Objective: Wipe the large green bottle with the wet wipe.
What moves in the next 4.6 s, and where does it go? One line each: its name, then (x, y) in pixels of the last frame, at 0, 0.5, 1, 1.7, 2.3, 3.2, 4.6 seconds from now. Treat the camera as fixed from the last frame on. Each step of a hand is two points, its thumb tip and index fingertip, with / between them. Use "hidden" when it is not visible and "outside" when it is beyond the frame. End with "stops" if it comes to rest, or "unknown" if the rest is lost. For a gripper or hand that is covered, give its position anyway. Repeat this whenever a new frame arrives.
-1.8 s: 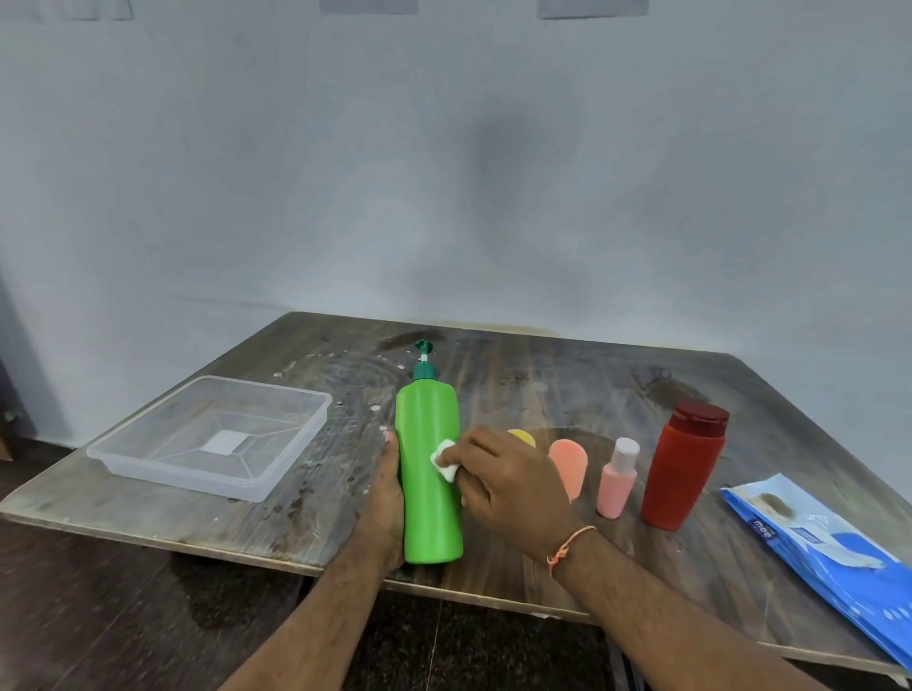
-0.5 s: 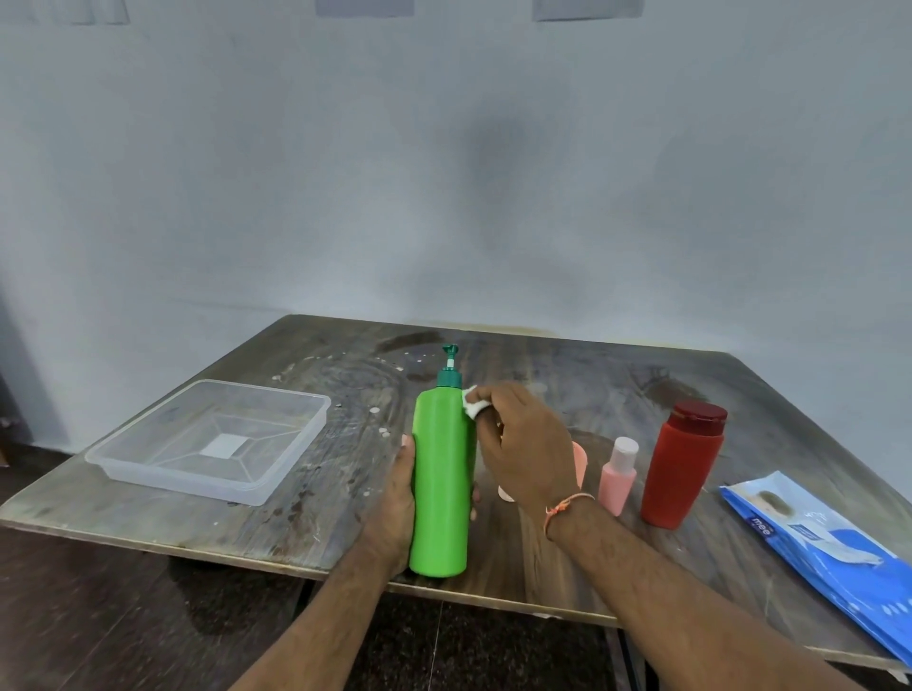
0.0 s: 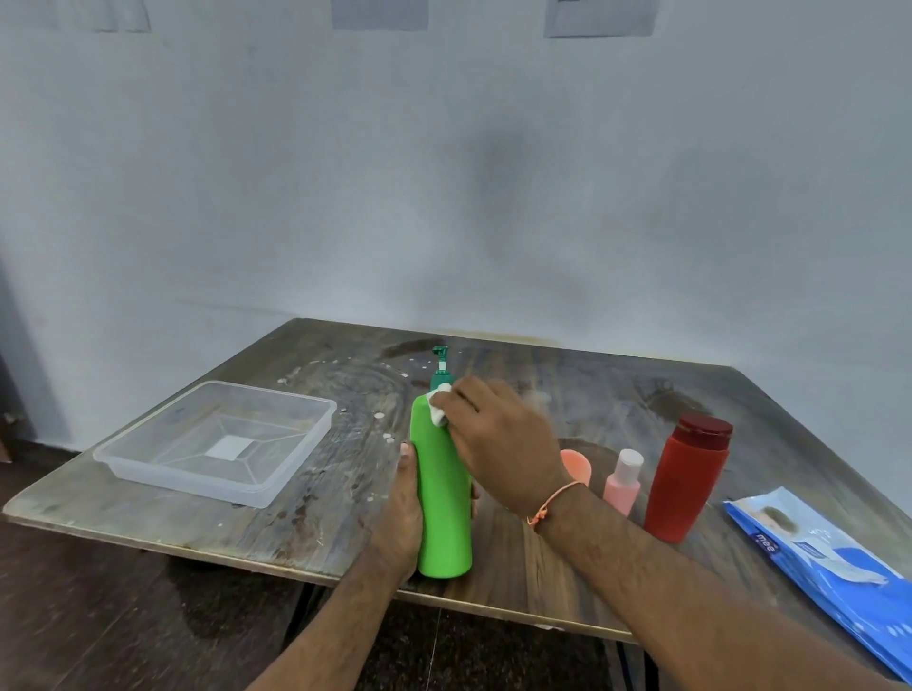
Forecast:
large green pump bottle: (443, 482) (442, 487) (450, 483) (444, 484) (462, 478) (462, 461) (453, 455)
white wet wipe: (439, 405) (423, 406) (454, 372) (451, 394) (477, 391) (483, 390) (466, 440)
left hand: (407, 447)/(467, 463) (408, 449)/(454, 462) (417, 451)/(467, 477) (412, 452)/(470, 470) (490, 492)/(457, 436) (500, 512)/(451, 431) (477, 524)/(453, 446)
right hand: (451, 411)/(441, 399) (442, 422)/(425, 401) (476, 376)/(454, 360) (468, 412)/(441, 389) (487, 394)/(489, 386) (474, 399)/(481, 371) (476, 451)/(471, 433)

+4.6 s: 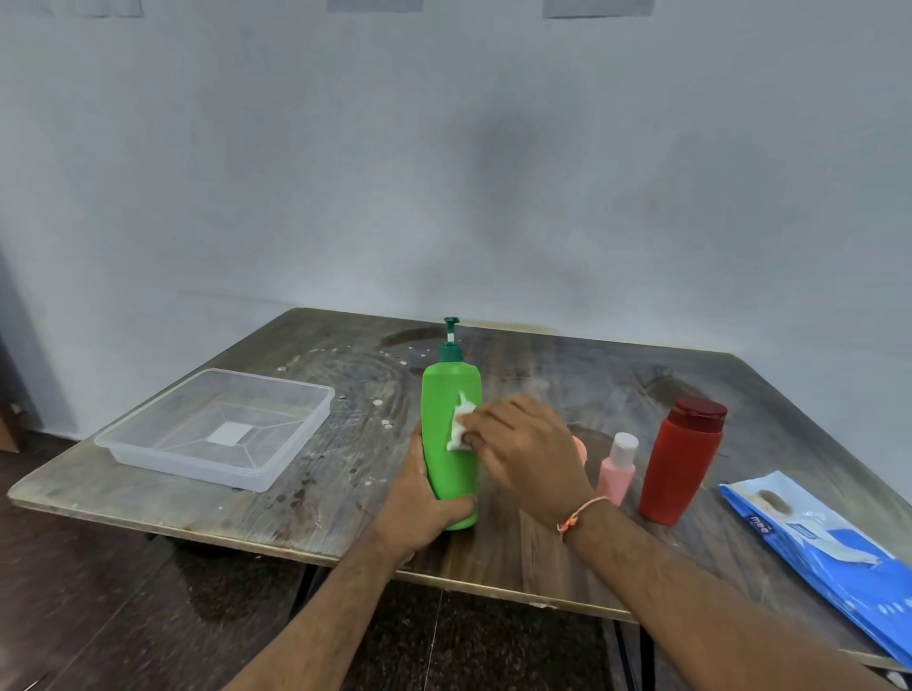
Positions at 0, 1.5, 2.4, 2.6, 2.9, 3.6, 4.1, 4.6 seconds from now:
large green pump bottle: (449, 439) (461, 437) (469, 450) (462, 449) (463, 443) stops
white wet wipe: (462, 423) (467, 353) (492, 372) (484, 373) (486, 373) (507, 332) (464, 321) (454, 350)
left hand: (473, 506)/(449, 430) (487, 497)/(461, 435) (476, 457)/(464, 424) (479, 464)/(464, 424) (492, 475)/(459, 427) (491, 484)/(459, 444) (493, 485)/(457, 440) (488, 495)/(458, 446)
right hand: (471, 434)/(467, 417) (461, 359)/(457, 358) (487, 385)/(476, 368) (481, 388)/(469, 374) (481, 382)/(473, 372) (512, 342)/(498, 346) (477, 316)/(464, 312) (480, 370)/(461, 350)

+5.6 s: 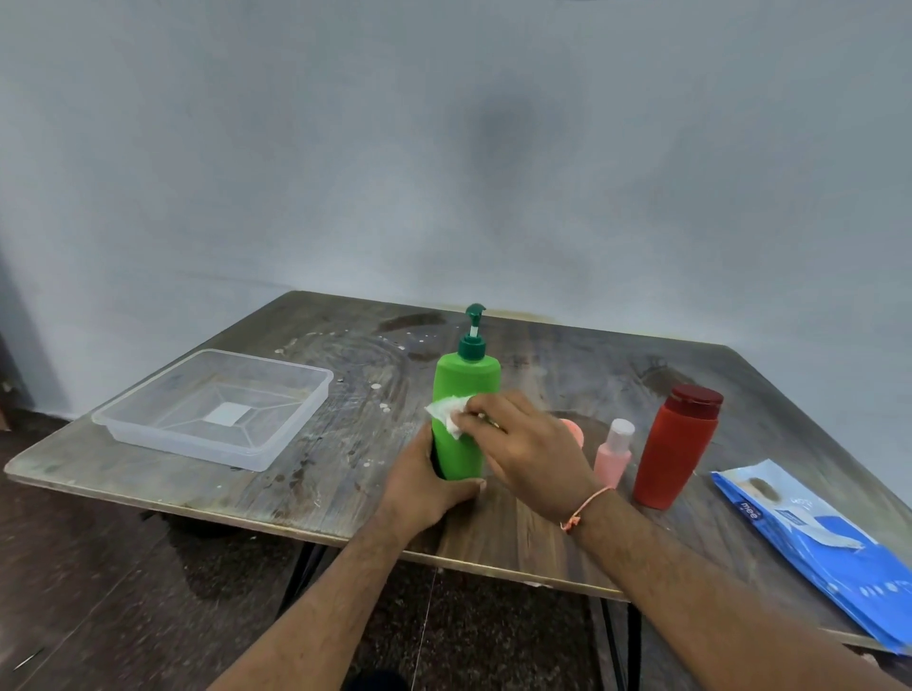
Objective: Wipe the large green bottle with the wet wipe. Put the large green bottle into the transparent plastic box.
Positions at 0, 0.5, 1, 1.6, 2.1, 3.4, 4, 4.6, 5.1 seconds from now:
white wet wipe: (449, 413) (457, 424) (451, 470) (457, 413) (454, 457) (475, 418) (483, 476) (730, 528) (768, 555)
left hand: (484, 489)/(460, 437) (480, 501)/(461, 441) (477, 499)/(466, 448) (482, 499)/(460, 436) (478, 499)/(465, 443) (481, 500)/(457, 436) (480, 498)/(454, 438) (466, 495)/(460, 439) (474, 485)/(459, 426)
right hand: (481, 425)/(466, 411) (492, 435)/(475, 423) (479, 482)/(467, 469) (486, 424)/(473, 413) (481, 472)/(467, 457) (494, 431)/(484, 419) (506, 491)/(496, 478) (761, 551)/(760, 533) (754, 548)/(765, 519)

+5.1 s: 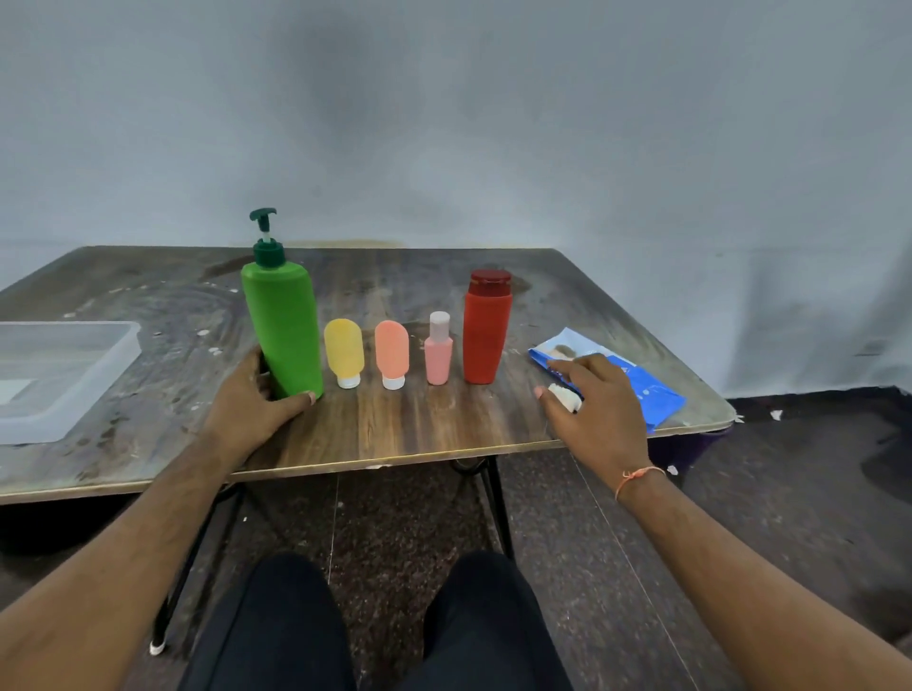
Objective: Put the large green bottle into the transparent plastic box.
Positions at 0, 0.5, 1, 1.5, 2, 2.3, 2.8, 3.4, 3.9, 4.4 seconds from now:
large green pump bottle: (285, 325) (294, 329) (299, 337) (200, 221) outside outside outside outside outside outside
left hand: (315, 400)/(288, 347) (277, 364)/(253, 329) (265, 336)/(266, 304) (141, 188)/(146, 164) outside outside outside outside outside (143, 300)/(171, 296)
right hand: (543, 390)/(551, 366) (317, 342)/(333, 309) (305, 330)/(311, 326) (202, 182)/(217, 182) outside outside outside outside outside (200, 285)/(222, 289)

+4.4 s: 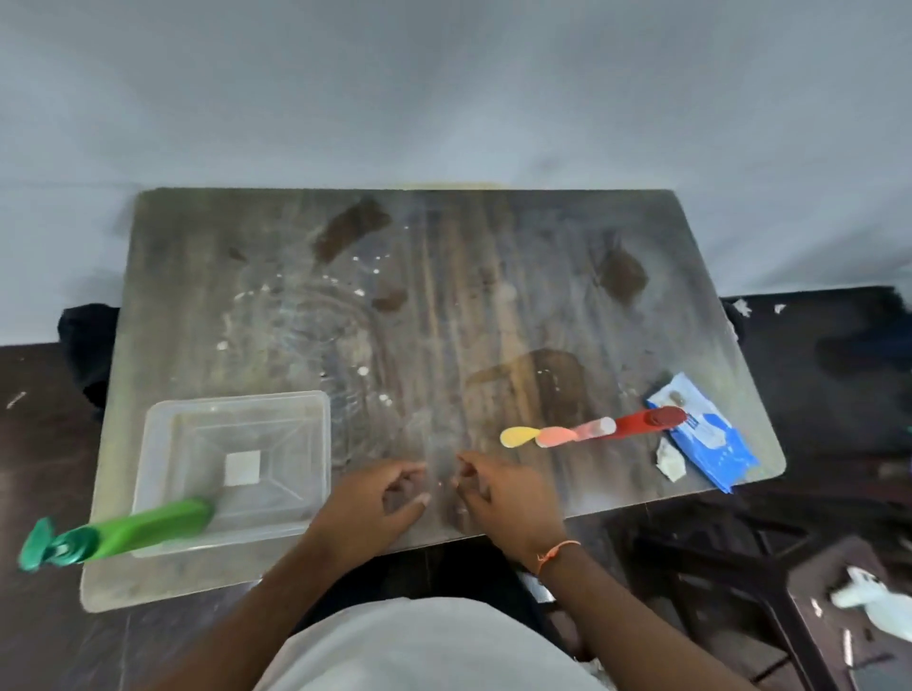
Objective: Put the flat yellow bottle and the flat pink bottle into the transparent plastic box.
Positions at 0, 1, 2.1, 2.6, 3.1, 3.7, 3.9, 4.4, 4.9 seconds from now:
flat yellow bottle: (519, 436) (510, 439) (227, 504) (230, 523) (231, 524) (232, 524) (232, 524) (224, 524) (215, 524)
flat pink bottle: (556, 436) (553, 435) (279, 495) (254, 514) stops
left hand: (425, 502)/(426, 472) (516, 441)/(522, 424) (199, 506)/(210, 487) (183, 513)/(204, 501) (185, 520)/(197, 503) (197, 527)/(205, 500) (197, 527)/(206, 500) (245, 543)/(226, 493) (379, 467)/(377, 439)
right hand: (458, 476)/(456, 450) (573, 438)/(563, 426) (284, 492)/(283, 476) (247, 509)/(249, 501) (261, 520)/(256, 510) (255, 522)/(251, 509) (258, 524)/(252, 509) (268, 526)/(269, 490) (405, 474)/(409, 441)

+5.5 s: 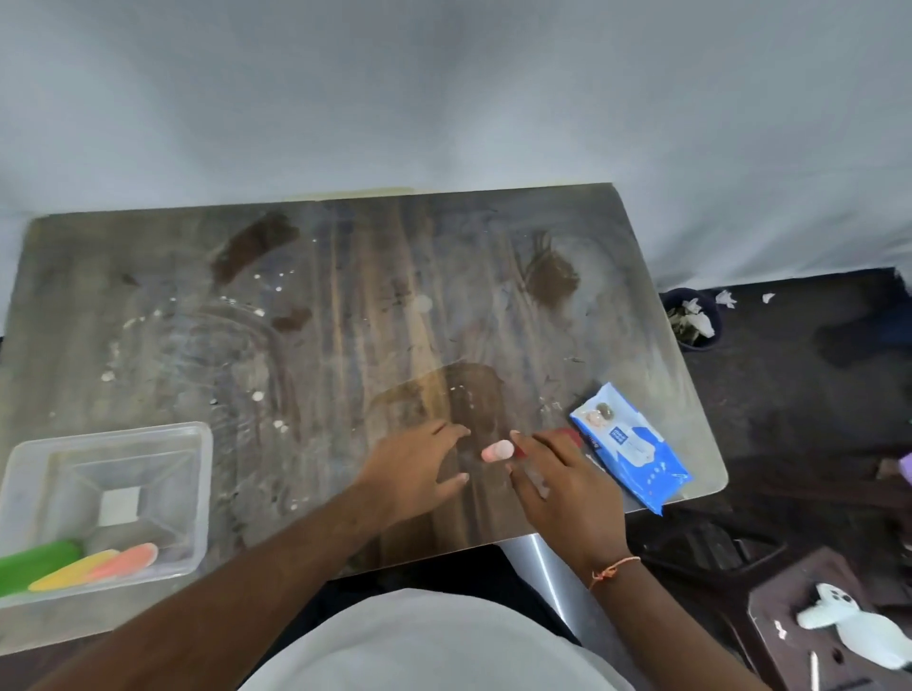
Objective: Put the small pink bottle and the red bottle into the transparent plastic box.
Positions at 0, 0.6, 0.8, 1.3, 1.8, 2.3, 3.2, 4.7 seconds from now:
small pink bottle with white cap: (497, 452) (498, 456) (496, 456) (376, 475) (176, 521) (108, 559) (119, 569) (96, 585)
red bottle: (567, 439) (541, 446) (541, 447) (457, 466) (251, 493) (163, 532) (144, 561) (123, 568)
left hand: (470, 471)/(467, 423) (502, 465)/(501, 443) (502, 461)/(498, 448) (370, 485)/(373, 463) (166, 530)/(160, 508) (89, 569)/(81, 547) (107, 583)/(99, 558) (106, 628)/(101, 565)
right hand: (515, 466)/(515, 436) (559, 455)/(556, 426) (553, 456)/(551, 430) (448, 490)/(445, 456) (213, 530)/(209, 488) (120, 569)/(101, 536) (143, 567)/(88, 574) (171, 583)/(82, 525)

